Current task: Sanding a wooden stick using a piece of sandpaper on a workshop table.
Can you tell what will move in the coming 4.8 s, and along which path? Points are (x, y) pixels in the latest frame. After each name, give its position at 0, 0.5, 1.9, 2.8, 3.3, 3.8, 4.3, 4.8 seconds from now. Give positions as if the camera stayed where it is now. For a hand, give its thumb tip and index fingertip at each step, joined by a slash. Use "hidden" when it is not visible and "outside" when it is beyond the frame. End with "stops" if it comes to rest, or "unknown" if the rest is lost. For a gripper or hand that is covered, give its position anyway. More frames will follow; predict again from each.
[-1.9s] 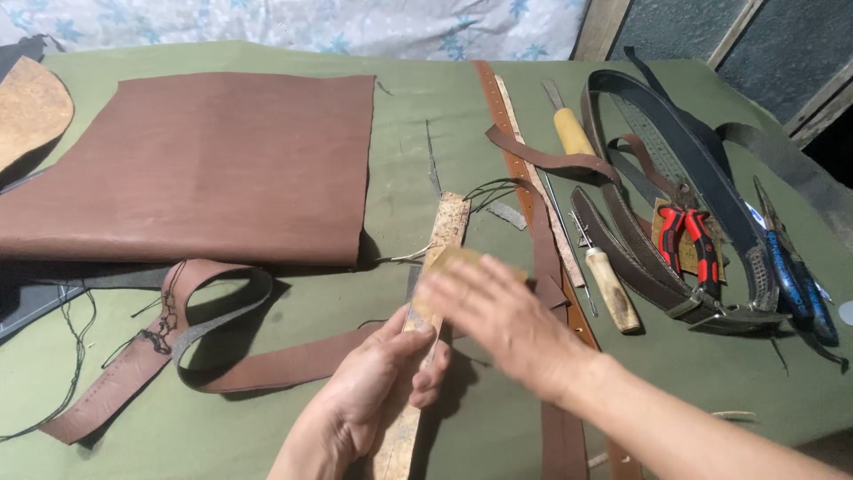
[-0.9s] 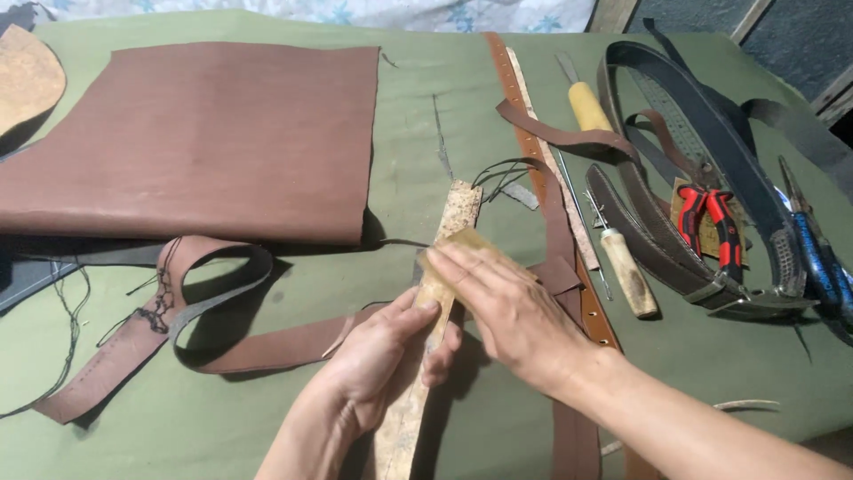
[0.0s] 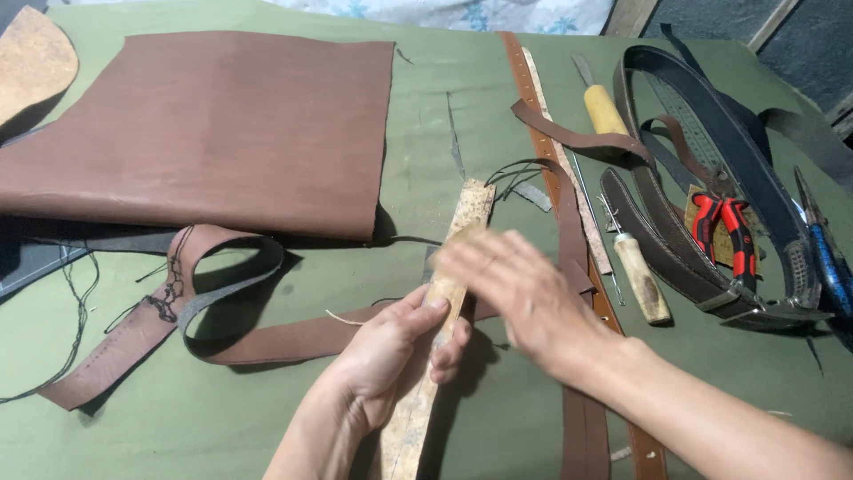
tan piece of sandpaper: (469, 251) (473, 266) (488, 252) (460, 277) (454, 273) (478, 247) (488, 242) (459, 264)
left hand: (448, 303)/(459, 302) (447, 305)/(466, 293) (444, 342)/(459, 308) (445, 340)/(453, 307) (446, 330)/(444, 318) (444, 309)/(445, 314) (445, 311)/(453, 304) (446, 312)/(453, 308)
right hand: (540, 298)/(437, 256) (526, 317)/(438, 277) (540, 291)/(440, 265) (502, 311)/(419, 287) (489, 308)/(416, 286) (532, 288)/(442, 248) (535, 279)/(461, 242) (519, 307)/(435, 271)

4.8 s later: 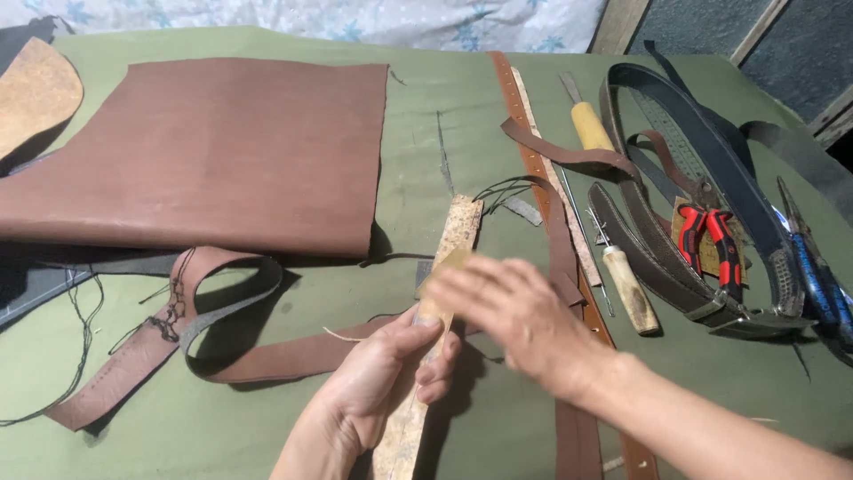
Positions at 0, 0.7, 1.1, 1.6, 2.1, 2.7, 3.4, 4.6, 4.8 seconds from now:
tan piece of sandpaper: (454, 277) (470, 266) (450, 285) (468, 262) (463, 269) (464, 275) (460, 274) (464, 259) (448, 275)
left hand: (442, 325)/(450, 321) (442, 327)/(450, 319) (443, 326)/(450, 322) (439, 325)/(442, 323) (441, 322)/(457, 307) (447, 301)/(459, 315) (447, 306)/(452, 311) (456, 317)/(453, 312) (454, 318)/(456, 309)
right hand: (515, 318)/(430, 285) (529, 301)/(440, 270) (504, 334)/(427, 297) (519, 308)/(438, 271) (502, 323)/(438, 284) (491, 331)/(442, 285) (525, 308)/(426, 279) (514, 298)/(433, 263) (504, 308)/(425, 271)

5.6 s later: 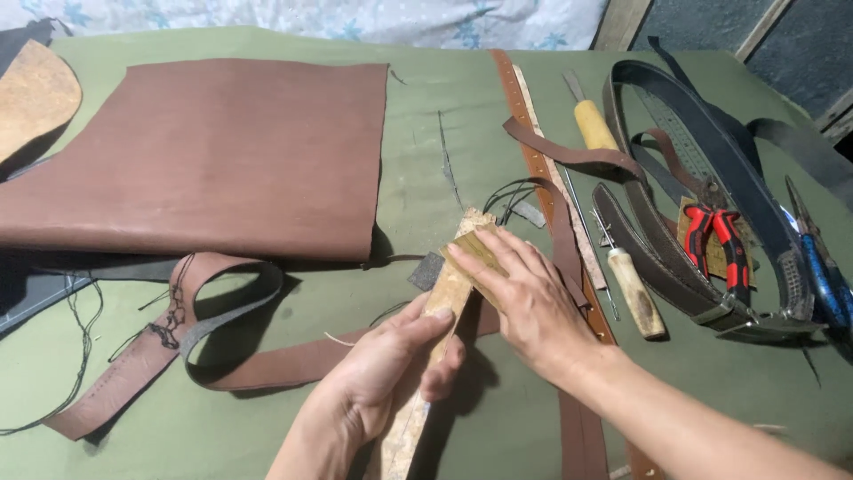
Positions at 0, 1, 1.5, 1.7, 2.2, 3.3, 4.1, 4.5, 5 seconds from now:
tan piece of sandpaper: (476, 255) (469, 271) (476, 266) (492, 257) (465, 270) (462, 287) (480, 271) (460, 283) (467, 277)
left hand: (451, 314)/(453, 317) (450, 310)/(459, 317) (449, 310)/(460, 314) (448, 310)/(460, 313) (448, 310)/(461, 309) (447, 308)/(469, 303) (448, 310)/(458, 313) stops
right hand: (529, 301)/(452, 246) (543, 316)/(439, 276) (527, 316)/(445, 269) (535, 300)/(464, 251) (523, 318)/(434, 272) (522, 326)/(435, 287) (532, 325)/(451, 264) (513, 317)/(430, 285) (527, 314)/(440, 278)

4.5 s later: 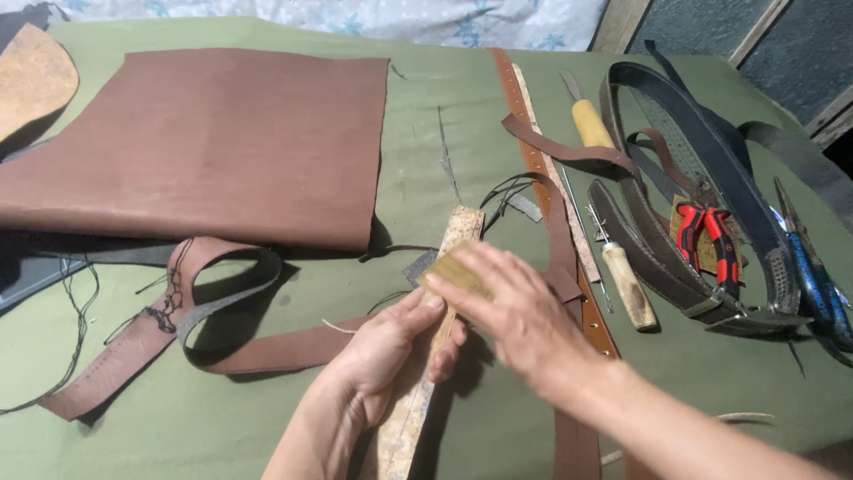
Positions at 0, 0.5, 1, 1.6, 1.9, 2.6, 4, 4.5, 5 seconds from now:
tan piece of sandpaper: (457, 276) (465, 270) (483, 262) (494, 255) (491, 255) (455, 274) (497, 235) (481, 247) (455, 268)
left hand: (443, 299)/(460, 302) (444, 303)/(458, 303) (449, 312)/(466, 300) (455, 300)/(451, 317) (453, 303)/(451, 314) (454, 304)/(456, 314) (449, 301)/(452, 313) (451, 303)/(449, 311) (452, 302)/(462, 306)
right hand: (509, 310)/(428, 277) (523, 307)/(437, 271) (522, 302)/(465, 252) (540, 292)/(473, 246) (536, 292)/(469, 246) (522, 307)/(432, 276) (528, 283)/(472, 242) (541, 298)/(443, 252) (528, 325)/(429, 274)

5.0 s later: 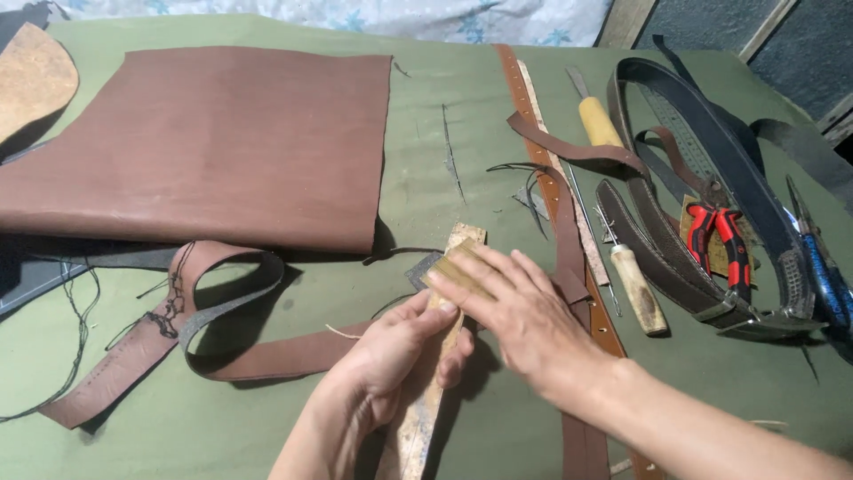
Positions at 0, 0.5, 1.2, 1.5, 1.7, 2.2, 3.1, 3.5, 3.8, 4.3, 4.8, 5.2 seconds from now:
tan piece of sandpaper: (460, 271) (489, 259) (499, 252) (485, 267) (504, 245) (477, 259) (489, 247) (477, 243) (489, 244) (459, 282) (470, 270) (466, 270)
left hand: (457, 305)/(466, 309) (452, 302)/(459, 310) (454, 308)/(461, 306) (446, 314)/(459, 324) (448, 307)/(454, 309) (449, 309)/(457, 308) (451, 310)/(454, 312) (449, 308)/(455, 308) (444, 323)/(454, 310) stops
right hand: (533, 328)/(433, 276) (552, 313)/(455, 262) (551, 309)/(475, 247) (546, 313)/(454, 265) (563, 301)/(468, 243) (541, 313)/(453, 271) (537, 293)/(456, 262) (529, 306)/(444, 242) (543, 306)/(451, 244) (532, 317)/(428, 282) (539, 332)/(437, 268) (542, 322)/(435, 276)

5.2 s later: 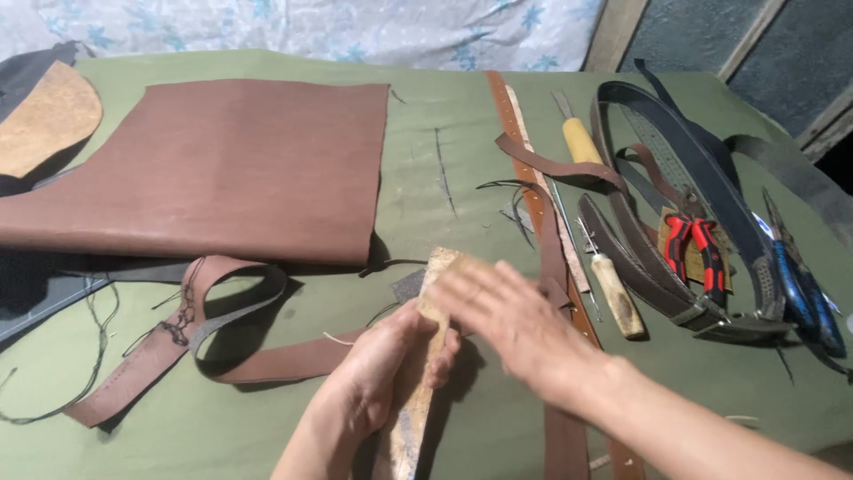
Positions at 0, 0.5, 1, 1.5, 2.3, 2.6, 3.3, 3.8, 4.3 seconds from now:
tan piece of sandpaper: (457, 281) (460, 282) (460, 276) (478, 259) (447, 284) (472, 272) (452, 287) (485, 272) (483, 271)
left hand: (434, 334)/(449, 320) (433, 336)/(454, 314) (434, 334)/(445, 331) (436, 333)/(442, 319) (445, 321)/(456, 336) (445, 314)/(451, 322) (448, 314)/(458, 312) (446, 315)/(456, 316) (445, 316)/(453, 317)
right hand: (532, 329)/(428, 287) (522, 343)/(421, 287) (501, 327)/(421, 285) (538, 324)/(452, 265) (456, 337)/(427, 278) (539, 325)/(438, 275) (520, 345)/(425, 288) (543, 326)/(447, 275) (537, 318)/(462, 265)

